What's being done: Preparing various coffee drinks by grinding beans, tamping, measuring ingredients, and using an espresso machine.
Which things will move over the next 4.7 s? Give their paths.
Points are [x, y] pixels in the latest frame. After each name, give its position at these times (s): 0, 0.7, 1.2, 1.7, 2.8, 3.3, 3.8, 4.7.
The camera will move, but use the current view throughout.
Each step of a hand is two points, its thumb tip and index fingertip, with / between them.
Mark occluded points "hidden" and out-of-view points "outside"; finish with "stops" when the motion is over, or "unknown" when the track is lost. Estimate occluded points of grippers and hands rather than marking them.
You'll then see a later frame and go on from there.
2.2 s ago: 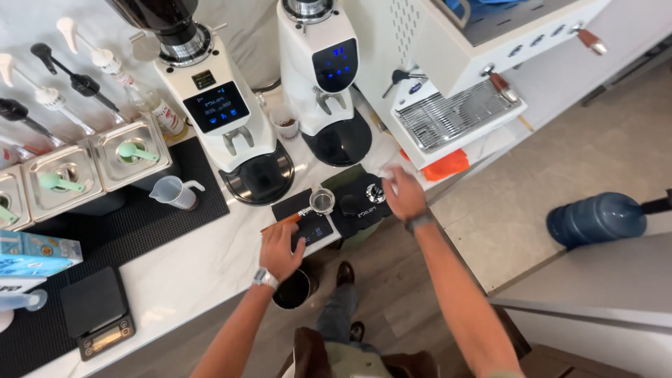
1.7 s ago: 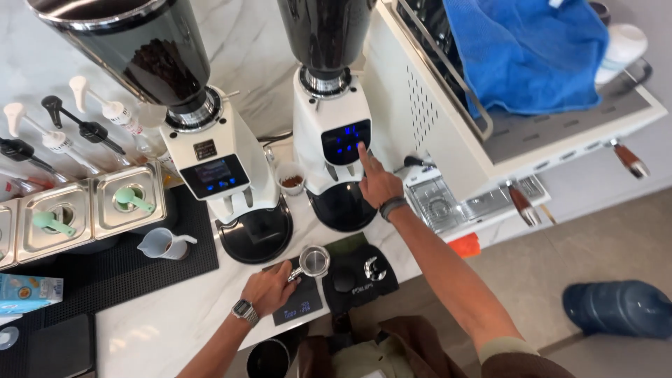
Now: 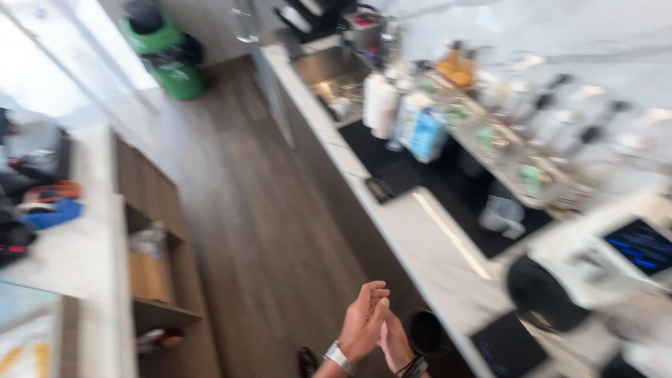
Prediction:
left hand: [384, 303]/[384, 290] [258, 157]/[255, 161] [258, 29]/[258, 27] outside outside outside outside outside

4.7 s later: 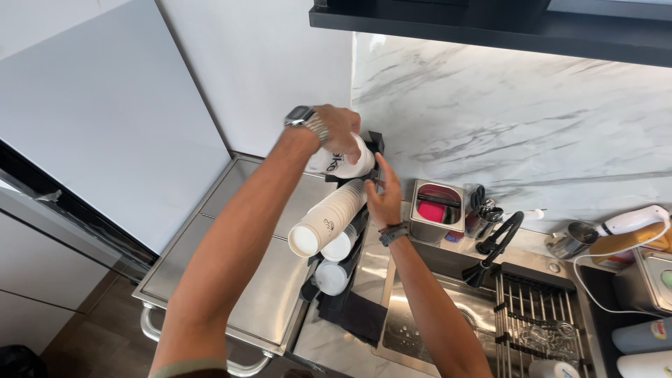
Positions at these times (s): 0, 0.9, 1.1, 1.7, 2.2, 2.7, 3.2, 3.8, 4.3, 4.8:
translucent plastic cup with logo: [338, 159] [395, 251] [496, 329] outside outside outside outside stops
translucent plastic cup with logo: hidden [428, 254] [527, 338] outside outside outside outside stops
left hand: [356, 164]/[354, 134] [407, 252]/[454, 216] [474, 306]/[520, 279] outside outside outside outside outside outside outside
right hand: [369, 183]/[376, 156] [432, 308]/[443, 224] outside/[518, 295] outside outside outside outside outside outside outside

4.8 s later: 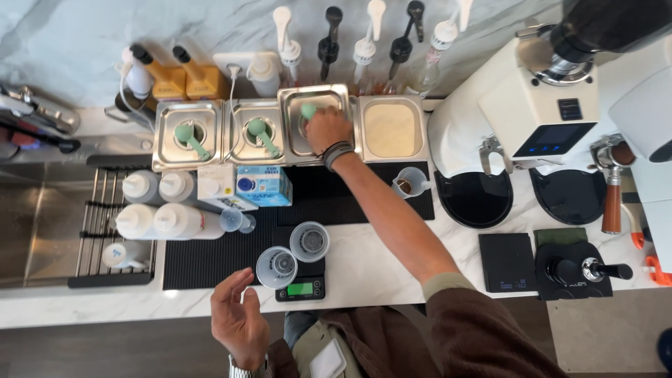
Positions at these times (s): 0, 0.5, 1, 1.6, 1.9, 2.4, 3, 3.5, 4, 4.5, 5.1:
translucent plastic cup with logo: [277, 268] [284, 268] [312, 263] [376, 213] [379, 206] [379, 215] [385, 226] [406, 211] [376, 225] [373, 222] [377, 214]
translucent plastic cup with logo: [309, 242] [309, 242] [329, 223] [383, 180] [386, 173] [384, 182] [387, 188] [412, 171] [385, 185] [379, 185] [384, 179]
steel container lid: [315, 124] [325, 144] stops
mint green measuring scoop: [310, 111] [399, 112] [386, 129] [395, 133] [394, 166] [385, 135] [399, 130] [418, 206] [400, 138] [391, 134] [391, 170]
left hand: [247, 289]/[241, 276] [277, 255]/[296, 245] [313, 243]/[320, 240] [369, 194]/[374, 191] [371, 189]/[376, 185] [370, 198]/[374, 195] [376, 204]/[381, 198] [398, 184]/[405, 177] [371, 203]/[378, 196] [367, 202]/[372, 197] [374, 193]/[379, 188]
right hand: [311, 124]/[320, 124] [407, 121]/[412, 114] [395, 127]/[392, 126] [413, 131]/[411, 132] [412, 167]/[407, 162] [392, 133]/[392, 132] [422, 127]/[418, 132] [444, 203]/[436, 198] [412, 133]/[411, 131] [409, 128]/[406, 130] [410, 180]/[405, 176]

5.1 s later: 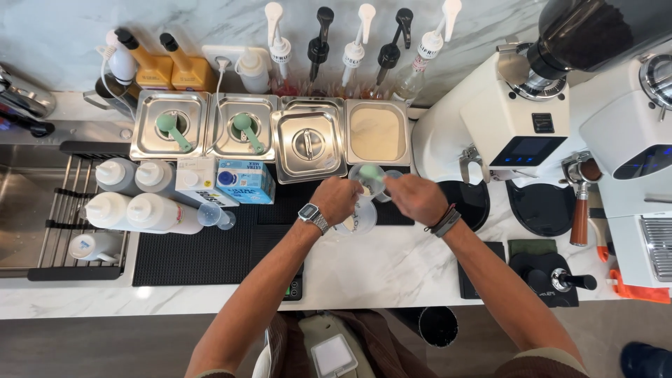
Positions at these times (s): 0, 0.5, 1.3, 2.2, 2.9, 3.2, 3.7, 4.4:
translucent plastic cup with logo: [357, 216] [353, 228] [359, 226] [364, 222] [263, 247] [240, 258] [244, 254] [283, 284]
translucent plastic cup with logo: [365, 182] [360, 191] [367, 189] [375, 184] [295, 203] [267, 209] [270, 211] [302, 230]
steel container lid: [309, 144] [309, 144] [309, 144] [309, 144] [309, 147] [312, 144] [312, 144] [382, 133]
mint green measuring scoop: [373, 173] [365, 144] [362, 144] [367, 223] [389, 148] [389, 148] [389, 148] hidden
left hand: [355, 195]/[360, 191] [351, 209]/[354, 204] [355, 204]/[360, 198] [362, 200]/[370, 194] [267, 213]/[271, 202] [242, 226]/[247, 213] [247, 222]/[251, 214] [280, 257]/[290, 252]
right hand: [391, 184]/[386, 180] [375, 135]/[375, 138] [372, 138]/[371, 139] [395, 237]/[383, 233] [328, 133]/[339, 132] [316, 130]/[331, 128] [307, 144]/[321, 140] [377, 134]/[392, 133]

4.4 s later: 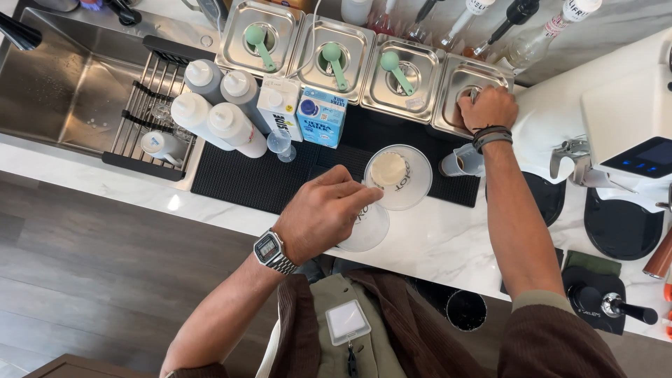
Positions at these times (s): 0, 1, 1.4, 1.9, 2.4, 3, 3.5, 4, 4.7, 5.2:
translucent plastic cup with logo: [363, 225] [318, 216] [279, 225] [280, 227] [313, 217] [319, 204] [319, 203] [318, 204] [324, 205] [324, 205]
translucent plastic cup with logo: [397, 176] [289, 175] [218, 191] [221, 203] [330, 205] [359, 196] [352, 190] [350, 191] [343, 191] [343, 191]
left hand: [366, 198]/[377, 195] [319, 199]/[326, 195] [282, 206]/[286, 202] [282, 207]/[288, 205] [321, 199]/[323, 202] [332, 190]/[339, 190] [330, 188]/[341, 187] [326, 187]/[349, 172] [277, 189]/[279, 177] [215, 132]/[190, 76]
right hand: [467, 100]/[483, 103] [310, 236]/[309, 221] [274, 247]/[266, 239] [293, 251]/[293, 250] [394, 301]/[399, 298] [374, 255]/[382, 261] [340, 202]/[370, 173] [342, 200]/[374, 176] [346, 232]/[363, 229] [355, 235]/[365, 234]

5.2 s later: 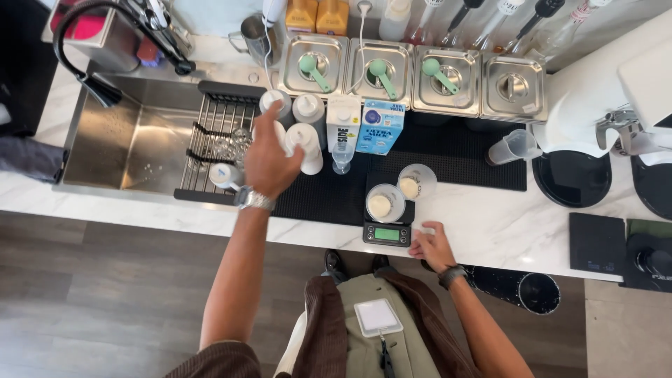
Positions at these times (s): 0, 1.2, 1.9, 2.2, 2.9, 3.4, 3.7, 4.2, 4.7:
white squeeze bottle: [272, 136] [518, 171] [468, 141] [470, 138] [478, 136] [485, 134] [481, 137] [485, 132] [444, 152]
left hand: [296, 146]/[278, 99] [488, 206]/[500, 171] [411, 160]/[419, 138] [403, 170]/[420, 134] [401, 168]/[418, 135] [401, 168]/[414, 135] [401, 167]/[412, 133] [402, 169]/[413, 133] [364, 193]/[371, 157]
right hand: [416, 231]/[423, 230] [561, 166]/[513, 141] [452, 146]/[515, 120] [449, 153]/[513, 118] [454, 153]/[522, 117] [459, 150]/[527, 113] [460, 151]/[528, 119] [465, 144]/[531, 104] [427, 169]/[474, 125]

